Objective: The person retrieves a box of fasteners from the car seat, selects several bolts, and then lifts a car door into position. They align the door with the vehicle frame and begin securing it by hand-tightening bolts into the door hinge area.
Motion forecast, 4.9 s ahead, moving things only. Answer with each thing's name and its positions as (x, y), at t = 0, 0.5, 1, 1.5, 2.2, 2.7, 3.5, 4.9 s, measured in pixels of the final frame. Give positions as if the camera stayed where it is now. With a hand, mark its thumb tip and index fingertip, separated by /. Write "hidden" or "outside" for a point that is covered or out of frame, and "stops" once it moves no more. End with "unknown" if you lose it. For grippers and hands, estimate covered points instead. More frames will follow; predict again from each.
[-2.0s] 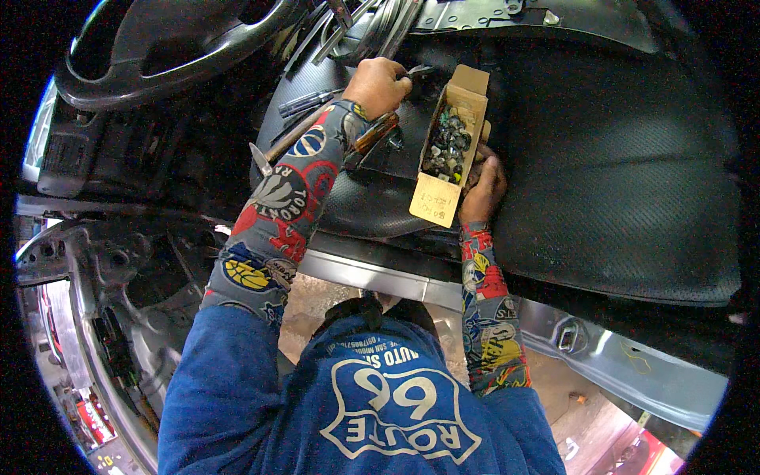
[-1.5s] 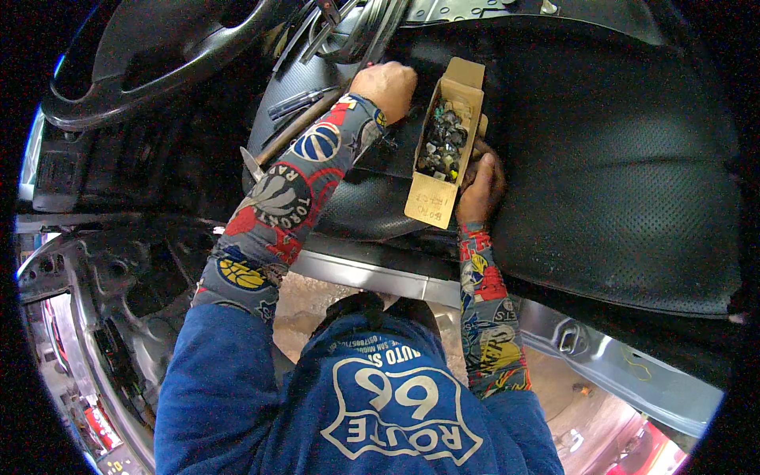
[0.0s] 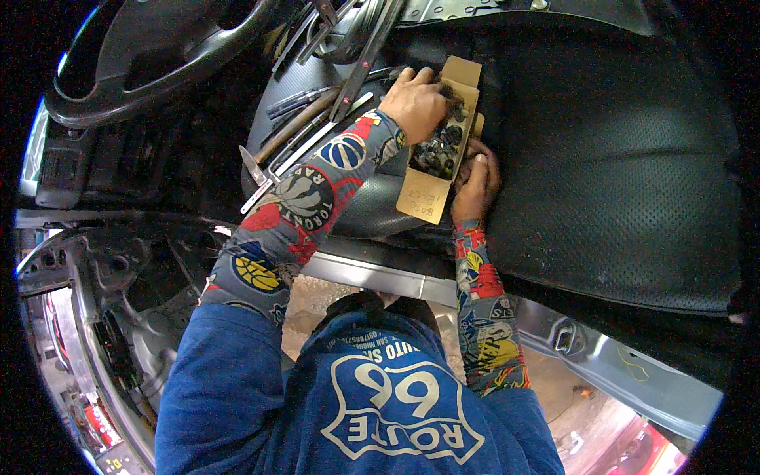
handful of silver bolts: hidden hidden hidden hidden (452, 206) (451, 240) (442, 240) (455, 266)
left hand: (432, 118)/(432, 113) (438, 137)/(437, 134) (439, 140)/(436, 135) (445, 126)/(451, 118) (452, 201)/(454, 188) (435, 138)/(439, 130) (429, 229)/(431, 218) (450, 118)/(456, 107)
right hand: (482, 155)/(471, 141) (480, 155)/(469, 140) (481, 155)/(470, 141) (481, 155)/(470, 141) (477, 184)/(456, 177) (453, 224)/(451, 201) (460, 198)/(433, 196) (466, 232)/(445, 229)

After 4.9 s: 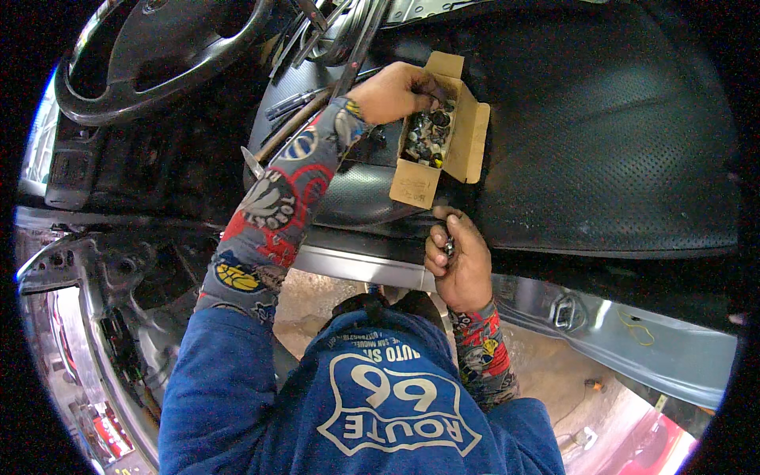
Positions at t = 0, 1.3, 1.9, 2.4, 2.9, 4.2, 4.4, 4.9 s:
handful of silver bolts: (449, 247) (442, 218) (432, 228) (454, 256) (456, 253) (442, 235) (434, 234) hidden
left hand: (436, 108)/(442, 98) (427, 104)/(427, 101) (418, 228)/(430, 209) (423, 114)/(423, 110) (420, 109)/(419, 108) (416, 107)/(417, 95) (415, 106)/(418, 94) (394, 84)/(402, 75)
right hand: (457, 214)/(436, 212) (483, 195)/(437, 169) (449, 205)/(424, 194) (459, 236)/(444, 225) (463, 234)/(446, 222) (447, 213)/(437, 207) (430, 209)/(424, 180) (426, 219)/(421, 191)

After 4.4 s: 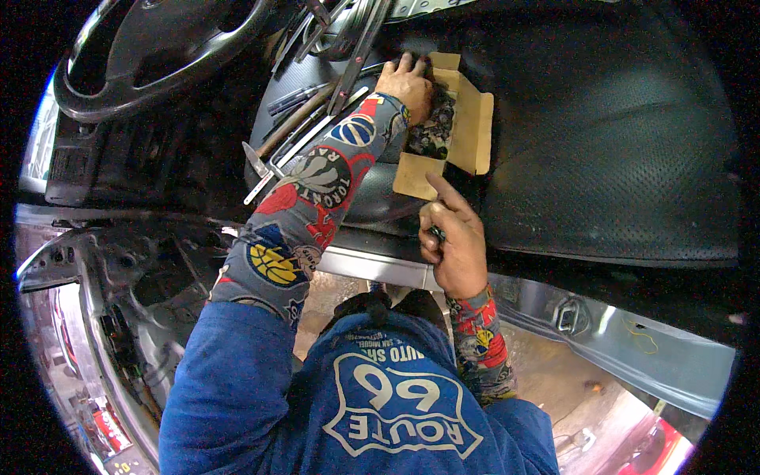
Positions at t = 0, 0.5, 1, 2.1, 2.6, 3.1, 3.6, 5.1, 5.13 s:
handful of silver bolts: (438, 234) hidden hidden hidden hidden hidden hidden (386, 227) (385, 228)
left hand: (421, 102)/(424, 91) (399, 80)/(408, 71) (427, 97)/(429, 95) (424, 103)/(423, 102) (417, 105)/(419, 103) (414, 104)/(421, 97) (426, 108)/(422, 108) (319, 205)/(331, 199) (320, 206)/(330, 200)
right hand: (434, 208)/(428, 178) (430, 218)/(425, 189) (426, 223)/(415, 200) (426, 216)/(412, 205) (427, 217)/(412, 206) (428, 214)/(412, 204) (431, 210)/(413, 198) (402, 200)/(366, 196) (401, 201)/(366, 196)

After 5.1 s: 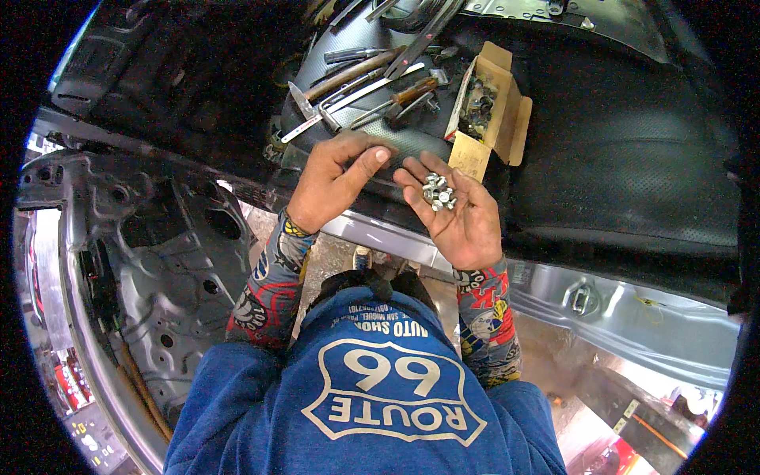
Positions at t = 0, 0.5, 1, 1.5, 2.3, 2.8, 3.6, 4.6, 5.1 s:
handful of silver bolts: (437, 191) (449, 190) (445, 179) (446, 184) (482, 234) (478, 233) (461, 222) (449, 202) (453, 215)
single silver flange bolt: hidden hidden hidden hidden hidden hidden (433, 90) (456, 211) hidden
left hand: (384, 155)/(389, 153) (357, 139)/(356, 128) (356, 116)/(352, 111) (356, 117)/(353, 110) (478, 92)/(474, 90) (473, 94)/(474, 93) (416, 93)/(427, 98) (429, 187)/(432, 172) (478, 111)/(474, 98)
right hand: (458, 169)/(423, 158) (459, 175)/(439, 160) (468, 163)/(436, 148) (459, 170)/(438, 155) (496, 215)/(478, 207) (493, 215)/(475, 206) (473, 204)/(453, 197) (472, 184)/(442, 171) (470, 201)/(449, 187)

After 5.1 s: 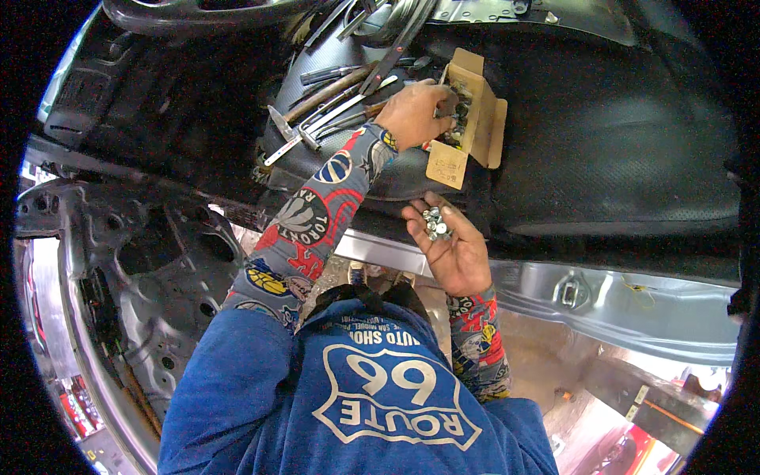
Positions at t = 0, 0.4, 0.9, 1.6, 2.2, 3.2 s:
handful of silver bolts: (435, 223) hidden hidden hidden hidden (404, 129)
left hand: (452, 119)/(447, 106) (355, 127)/(344, 113) (374, 124)/(374, 105) (380, 132)/(387, 114) (332, 105)/(318, 93) (110, 412)/(95, 379)
right hand: (449, 208)/(428, 196) (435, 155)/(424, 148) (411, 122)/(407, 124) (408, 111)/(409, 108) (382, 126)/(384, 119) (396, 102)/(392, 94)

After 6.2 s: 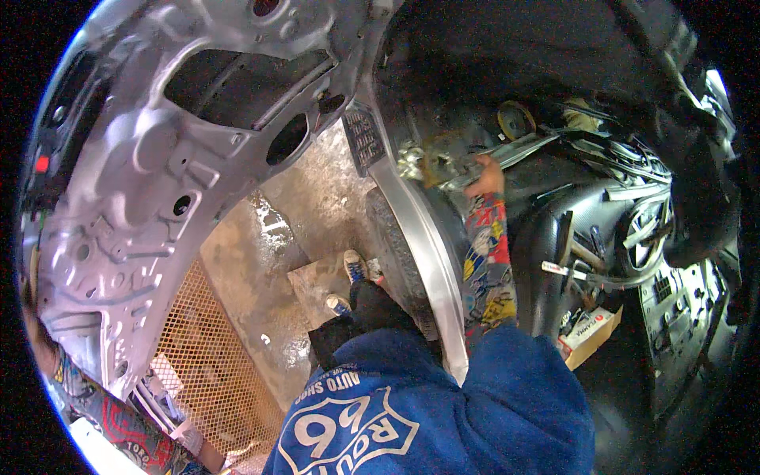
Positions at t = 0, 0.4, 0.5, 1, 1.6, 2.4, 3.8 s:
metal window regulator: (465, 169) (390, 241) (367, 274) (325, 306) (230, 378) (149, 467) outside
silver car door: hidden (121, 225) (114, 247) (110, 294) (104, 422) (104, 422) (131, 269)
right hand: (460, 186)/(473, 157) (388, 241)/(389, 229) (365, 275)/(367, 262) (316, 352)/(316, 340) (240, 410)/(232, 392) unknown

